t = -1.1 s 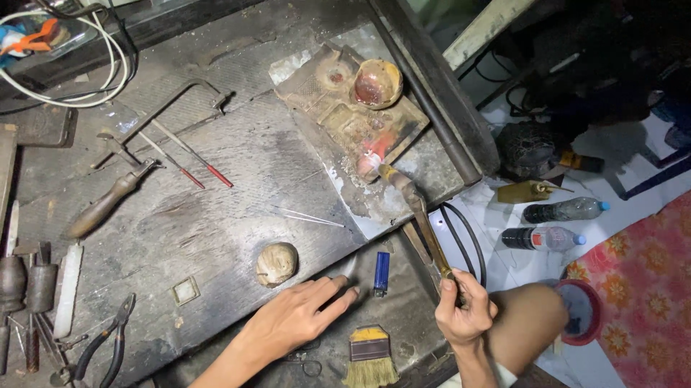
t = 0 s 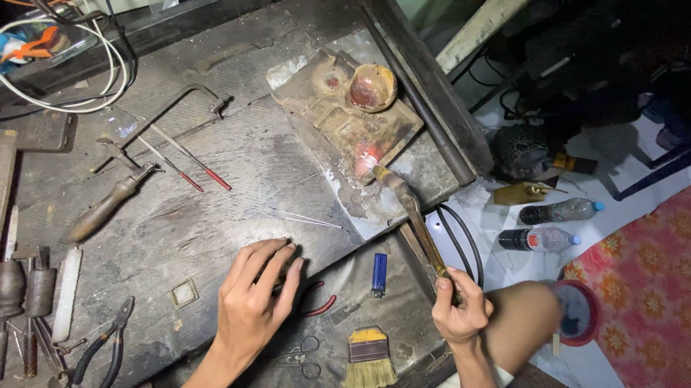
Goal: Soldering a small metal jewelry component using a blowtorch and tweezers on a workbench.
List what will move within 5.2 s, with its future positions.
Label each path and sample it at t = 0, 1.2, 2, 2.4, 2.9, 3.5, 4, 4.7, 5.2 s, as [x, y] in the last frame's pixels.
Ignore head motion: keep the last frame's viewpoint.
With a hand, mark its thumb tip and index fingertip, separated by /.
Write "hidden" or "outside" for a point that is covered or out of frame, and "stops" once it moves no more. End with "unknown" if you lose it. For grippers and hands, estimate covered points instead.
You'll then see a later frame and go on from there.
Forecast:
brass blowtorch: [420, 226] [420, 228] [420, 227] [418, 229] [429, 223] [431, 219] [435, 216] stops
right hand: [446, 277]/[456, 271] [446, 276]/[455, 270] [445, 276]/[456, 269] [447, 276]/[457, 269] [459, 274]/[466, 266] [463, 268]/[470, 260] [467, 266]/[472, 258] stops

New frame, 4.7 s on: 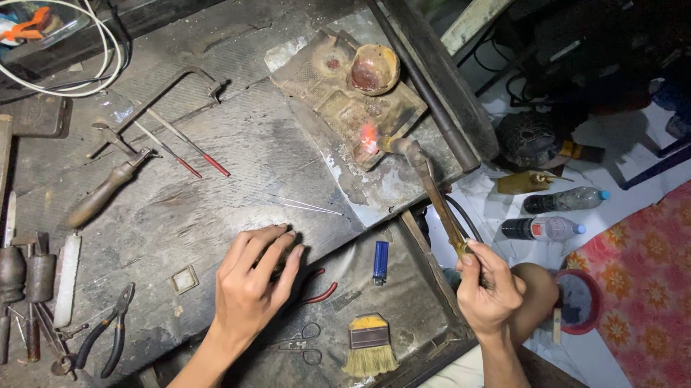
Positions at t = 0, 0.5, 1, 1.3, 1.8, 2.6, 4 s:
right hand: [471, 253]/[475, 245] [474, 254]/[477, 246] [475, 256]/[478, 247] [475, 255]/[478, 247] [474, 256]/[479, 249] [476, 255]/[477, 247] [489, 247]/[492, 237]

